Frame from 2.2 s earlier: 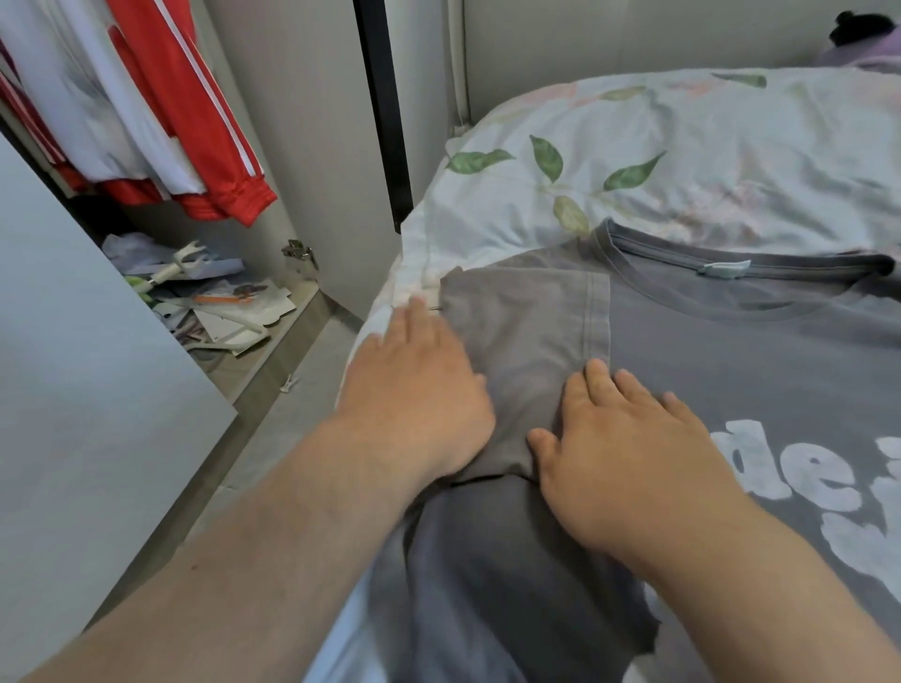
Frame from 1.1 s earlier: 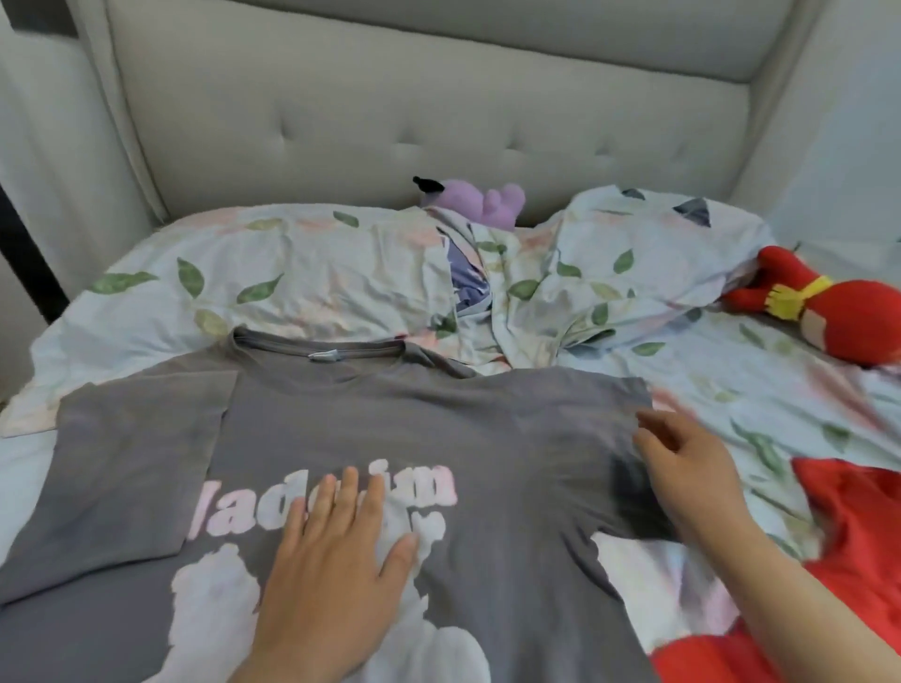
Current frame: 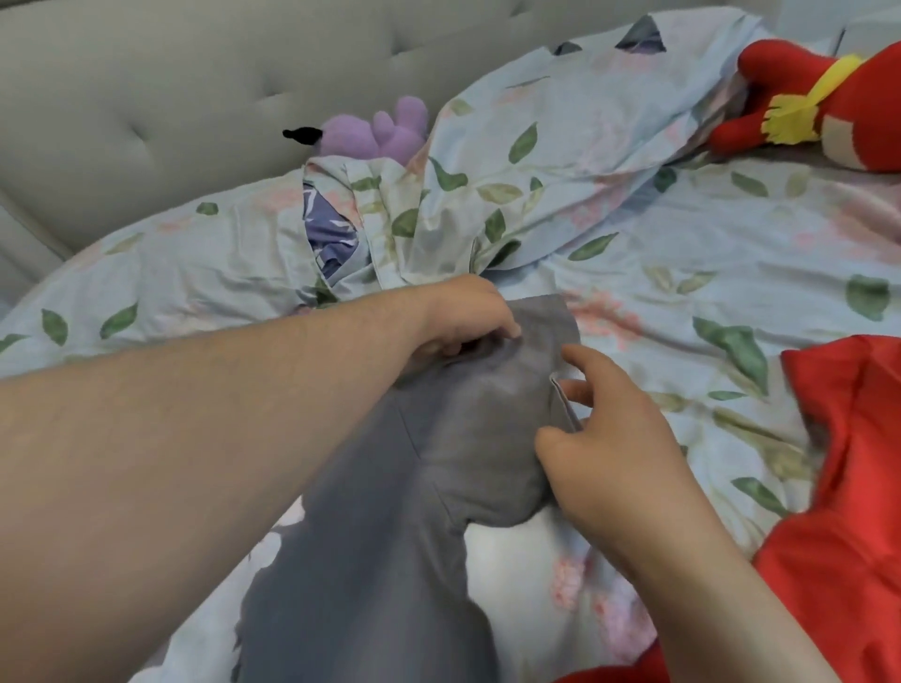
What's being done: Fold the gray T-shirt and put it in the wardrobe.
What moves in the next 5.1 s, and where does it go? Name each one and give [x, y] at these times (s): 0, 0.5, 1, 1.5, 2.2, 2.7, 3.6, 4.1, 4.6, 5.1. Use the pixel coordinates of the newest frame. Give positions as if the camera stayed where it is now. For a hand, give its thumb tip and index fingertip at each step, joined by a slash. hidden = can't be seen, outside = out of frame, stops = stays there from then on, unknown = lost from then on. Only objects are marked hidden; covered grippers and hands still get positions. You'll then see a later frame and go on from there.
gray T-shirt: [352, 549] [192, 587] [234, 590] [237, 588] [251, 570] [230, 572] [216, 597] [213, 616] [188, 607] [227, 578]
left hand: [514, 332]/[507, 335] [319, 251]/[335, 278] [421, 342]/[398, 342] [386, 315]/[353, 323] [362, 290]/[363, 309] [346, 343]/[324, 361] [305, 444]/[288, 461] [349, 462]/[308, 488] [275, 426]/[249, 417] [376, 317]/[359, 336]
right hand: [547, 431]/[550, 332] [214, 614]/[156, 466] [376, 555]/[409, 521] [424, 528]/[429, 535] [442, 507]/[421, 480] [434, 506]/[403, 467] [390, 506]/[397, 479] [413, 504]/[397, 479] [370, 543]/[431, 530] [423, 494]/[464, 526]

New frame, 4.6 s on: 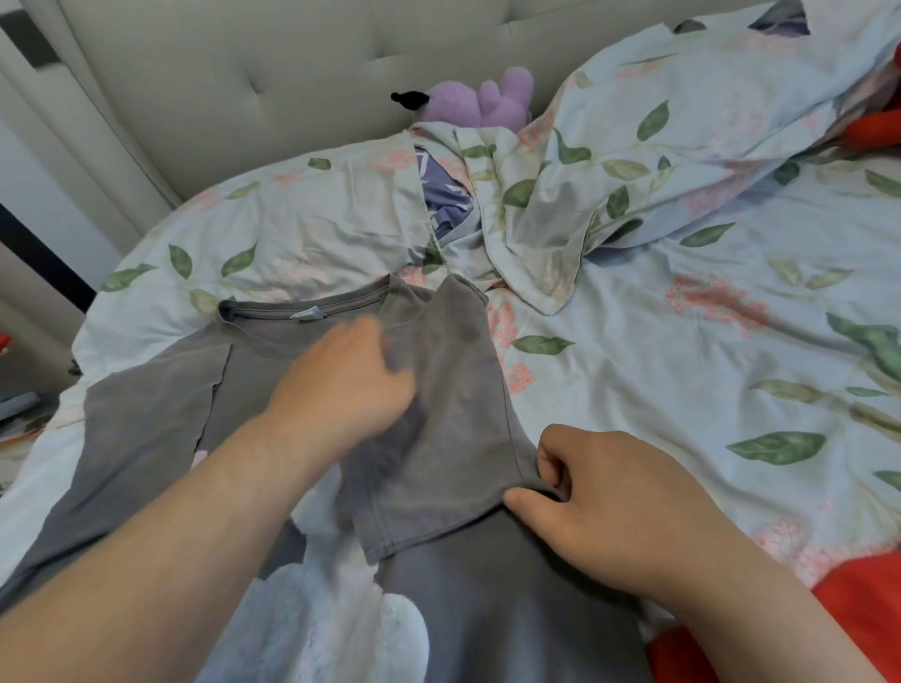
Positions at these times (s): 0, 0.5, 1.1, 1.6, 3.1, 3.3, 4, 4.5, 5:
gray T-shirt: [338, 514] [361, 497] [384, 497] [385, 498] [261, 561] [300, 537] [310, 525] [302, 520] [309, 525]
left hand: [404, 369]/[377, 358] [489, 281]/[473, 296] [501, 291]/[492, 296] [544, 269]/[526, 280] [392, 505]/[379, 504] [462, 446]/[450, 447] [480, 468]/[464, 443] [458, 461]/[445, 427] [430, 431]/[422, 400]
right hand: [508, 481]/[561, 479] [551, 447]/[592, 480] [548, 436]/[597, 466] [592, 427]/[641, 472] [461, 361]/[462, 357] [441, 329]/[432, 313] [448, 332]/[446, 324] [452, 290]/[467, 300] [443, 299]/[455, 281]

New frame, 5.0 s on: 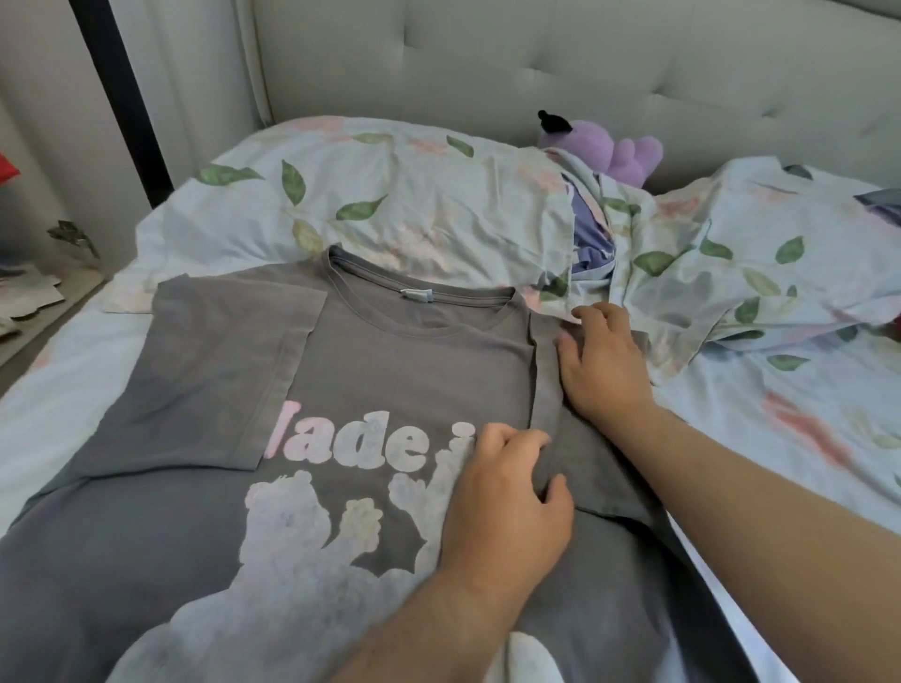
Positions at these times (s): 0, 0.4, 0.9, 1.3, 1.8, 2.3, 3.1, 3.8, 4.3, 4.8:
gray T-shirt: [373, 514] [365, 543] [366, 578] outside outside hidden hidden hidden hidden hidden
left hand: [559, 467]/[552, 433] [542, 474]/[546, 456] outside outside unknown
right hand: [563, 333]/[573, 318] [633, 557]/[637, 495] [718, 636]/[691, 541] outside unknown

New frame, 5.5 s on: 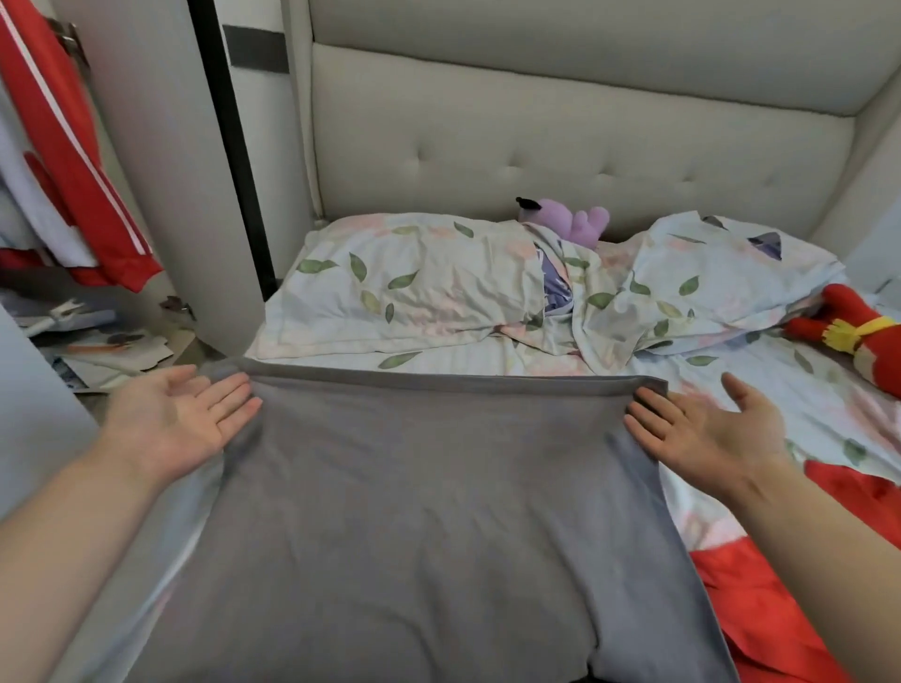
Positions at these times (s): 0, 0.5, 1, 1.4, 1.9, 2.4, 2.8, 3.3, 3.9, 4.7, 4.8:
gray T-shirt: [439, 528] [429, 510] [427, 514] [419, 527] [422, 529] [422, 499] [438, 484] [432, 600] [404, 583] [415, 579] [415, 578]
left hand: [205, 377]/[213, 381] [323, 477]/[316, 428] [194, 634]/[156, 680] [186, 640]/[192, 623] [173, 642]/[161, 648] [124, 585]/[143, 540] outside/[26, 322] [130, 388]/[140, 391] [228, 447]/[221, 432] [436, 622]/[413, 533] [438, 630]/[413, 533]
right hand: [710, 376]/[650, 397] [564, 473]/[563, 447] [691, 619]/[684, 624] [667, 628]/[667, 624] [698, 637]/[706, 647] [737, 594]/[710, 547] [886, 343]/[874, 341] [739, 386]/[728, 384] [614, 419]/[614, 422] [603, 523]/[585, 511] [603, 522]/[580, 502]

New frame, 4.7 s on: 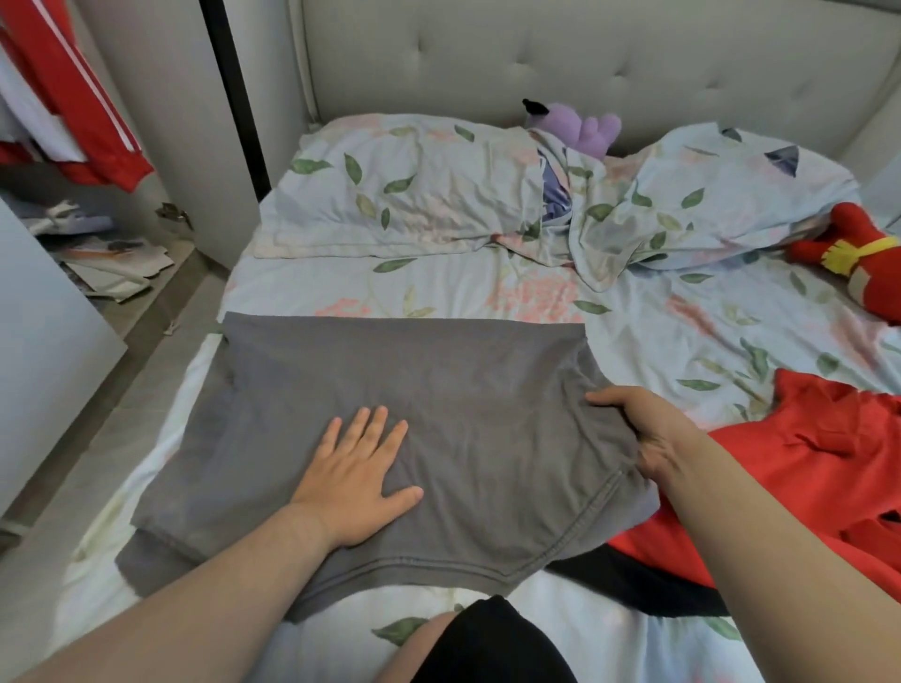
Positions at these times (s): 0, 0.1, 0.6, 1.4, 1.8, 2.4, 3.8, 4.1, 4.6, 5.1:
gray T-shirt: [401, 451] [401, 449] [307, 438] [289, 457] [295, 451] [295, 446] [245, 536] [209, 601] [214, 520] [260, 482]
left hand: [419, 484]/[401, 415] [421, 491]/[401, 415] [254, 426]/[290, 432] [236, 416]/[242, 402] [253, 381]/[261, 349] [223, 429]/[212, 424] [110, 610]/[121, 595] [29, 658]/[6, 575] [50, 583]/[59, 561] [150, 444]/[156, 453]
right hand: [579, 408]/[564, 401] [579, 405]/[560, 391] [323, 382]/[327, 320] [340, 441]/[357, 428] [228, 477]/[254, 419] [232, 469]/[241, 423] [369, 574]/[380, 545] [332, 642]/[306, 653] [356, 497]/[351, 495] [387, 448]/[374, 442]

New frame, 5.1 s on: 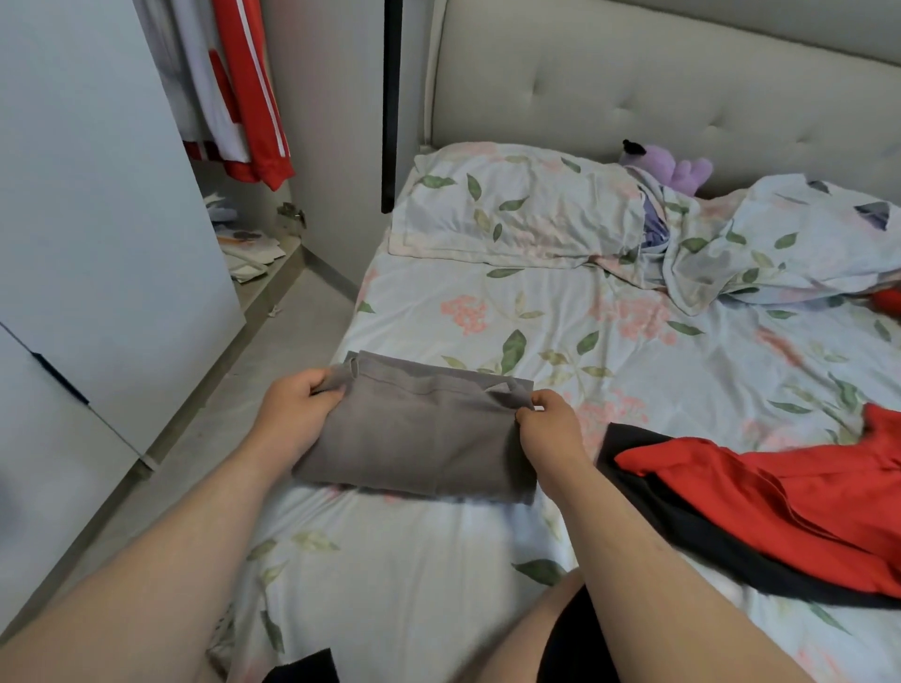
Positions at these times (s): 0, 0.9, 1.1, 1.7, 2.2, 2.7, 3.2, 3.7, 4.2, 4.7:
gray T-shirt: [425, 430] [430, 424] [424, 425] [431, 421] [462, 422] [448, 405] [448, 374] [452, 356] [297, 157] outside
left hand: [344, 387]/[351, 394] [374, 375]/[364, 384] [376, 392]/[363, 393] [379, 393]/[369, 388] [410, 400]/[393, 396] [387, 387]/[394, 386] [391, 350]/[391, 344] [401, 334]/[397, 328] [252, 136]/[247, 136] outside
right hand: [528, 417]/[515, 411] [534, 389]/[523, 408] [518, 389]/[530, 412] [499, 404]/[501, 405] [534, 395]/[540, 399] [526, 370]/[522, 370] [526, 340]/[517, 346] [525, 328]/[516, 335] [387, 136]/[374, 146] outside

